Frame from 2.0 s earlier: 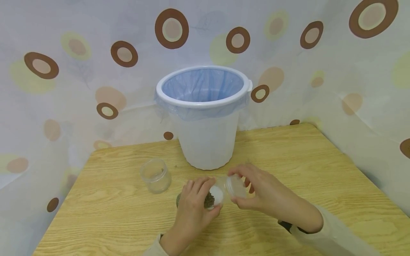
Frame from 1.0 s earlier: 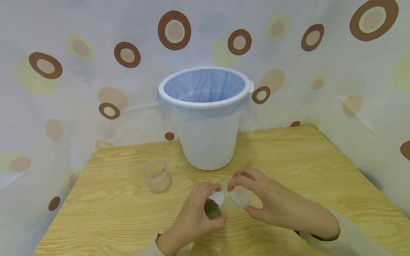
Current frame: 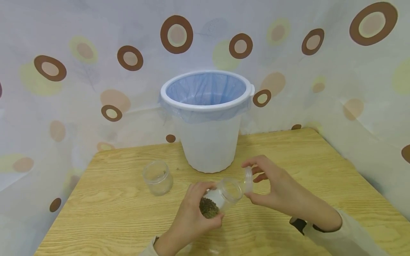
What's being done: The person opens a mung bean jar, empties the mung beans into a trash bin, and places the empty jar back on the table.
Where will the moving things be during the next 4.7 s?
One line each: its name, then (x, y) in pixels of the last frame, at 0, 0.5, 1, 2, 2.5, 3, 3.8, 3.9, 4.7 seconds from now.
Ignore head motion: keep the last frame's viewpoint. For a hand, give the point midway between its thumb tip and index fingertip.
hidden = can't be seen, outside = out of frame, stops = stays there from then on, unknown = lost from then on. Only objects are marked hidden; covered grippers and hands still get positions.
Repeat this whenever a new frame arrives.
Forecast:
tall clear plastic jar: (214, 202) (214, 202) (213, 201) (212, 199) (216, 198) (210, 198) (205, 198) (204, 198) (191, 192)
small clear inner lid: (248, 181) (251, 170) (251, 168) (254, 176) (256, 175) (254, 176) stops
left hand: (224, 198) (224, 198) (222, 197) (221, 196) (226, 195) (220, 194) (214, 194) (212, 194) (202, 187)
right hand: (247, 178) (251, 168) (251, 166) (253, 173) (255, 173) (257, 174) (254, 175) (254, 175) (255, 166)

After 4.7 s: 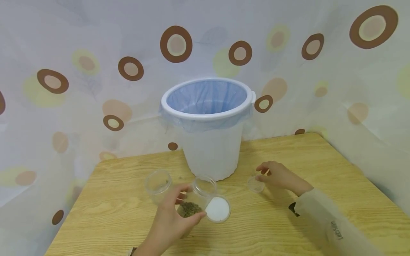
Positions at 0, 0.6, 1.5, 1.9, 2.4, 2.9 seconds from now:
tall clear plastic jar: (193, 203) (179, 191) (164, 146) (159, 132) (152, 115) (150, 100)
left hand: (205, 198) (190, 182) (175, 141) (171, 127) (164, 111) (162, 97)
right hand: (259, 173) (260, 150) (264, 110) (263, 100) (257, 93) (254, 91)

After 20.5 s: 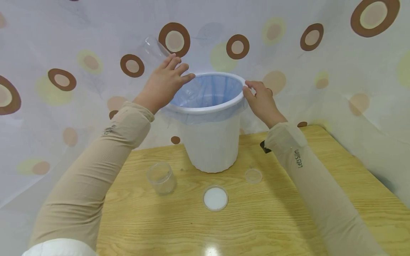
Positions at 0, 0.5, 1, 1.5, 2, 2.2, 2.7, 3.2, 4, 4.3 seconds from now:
tall clear plastic jar: (167, 68) (164, 75) (158, 74) (148, 79) (148, 95) (150, 102) (152, 114) (164, 132) (206, 151) (220, 161)
left hand: (190, 80) (184, 79) (179, 74) (168, 77) (161, 91) (160, 97) (160, 111) (172, 125) (214, 151) (229, 157)
right hand: (248, 87) (248, 86) (249, 86) (249, 86) (249, 86) (249, 86) (250, 88) (253, 96) (254, 127) (256, 132)

